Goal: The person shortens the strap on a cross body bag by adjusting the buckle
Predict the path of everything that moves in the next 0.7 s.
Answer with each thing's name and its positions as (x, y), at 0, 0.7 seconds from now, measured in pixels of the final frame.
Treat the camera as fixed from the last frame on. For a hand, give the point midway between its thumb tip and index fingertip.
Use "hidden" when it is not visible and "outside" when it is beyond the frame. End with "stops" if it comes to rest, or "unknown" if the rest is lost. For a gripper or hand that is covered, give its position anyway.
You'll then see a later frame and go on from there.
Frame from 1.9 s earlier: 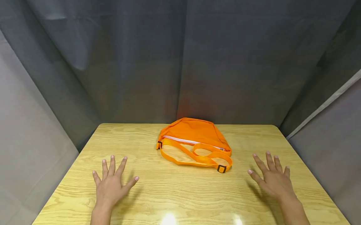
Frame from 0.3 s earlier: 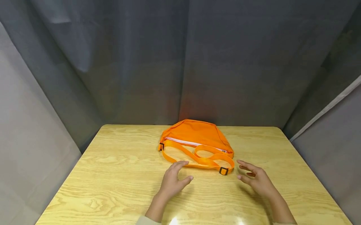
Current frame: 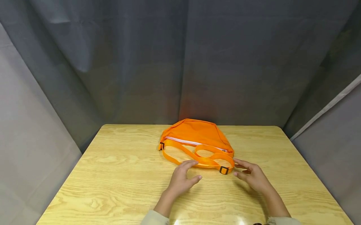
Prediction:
left hand: (204, 168) (219, 166)

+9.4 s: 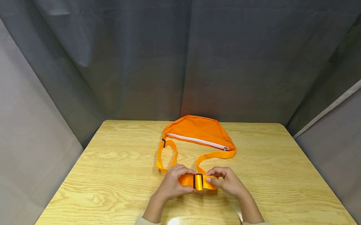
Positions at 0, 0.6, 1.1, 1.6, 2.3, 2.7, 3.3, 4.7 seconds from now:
left hand: (201, 180) (201, 181) (200, 180) (200, 180) (201, 181) (199, 178) (199, 177) (186, 173)
right hand: (211, 176) (212, 177) (213, 176) (213, 176) (210, 176) (207, 175) (203, 178) (207, 176)

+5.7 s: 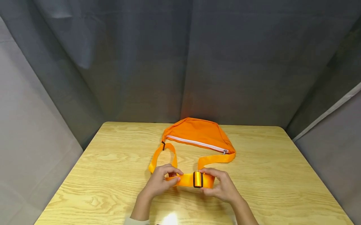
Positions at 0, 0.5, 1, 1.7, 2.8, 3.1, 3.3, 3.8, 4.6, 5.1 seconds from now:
left hand: (187, 176) (195, 175) (190, 175) (185, 173) (200, 179) (201, 180) (201, 179) (201, 180) (198, 180) (197, 180)
right hand: (205, 179) (202, 179) (204, 179) (206, 178) (212, 175) (212, 175) (213, 176) (209, 176) stops

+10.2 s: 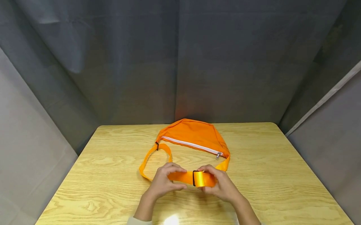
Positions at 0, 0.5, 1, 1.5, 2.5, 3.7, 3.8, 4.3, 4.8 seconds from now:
left hand: (192, 178) (184, 175) (189, 176) (188, 175) (188, 174) (195, 178) (194, 178) (192, 178) (196, 178)

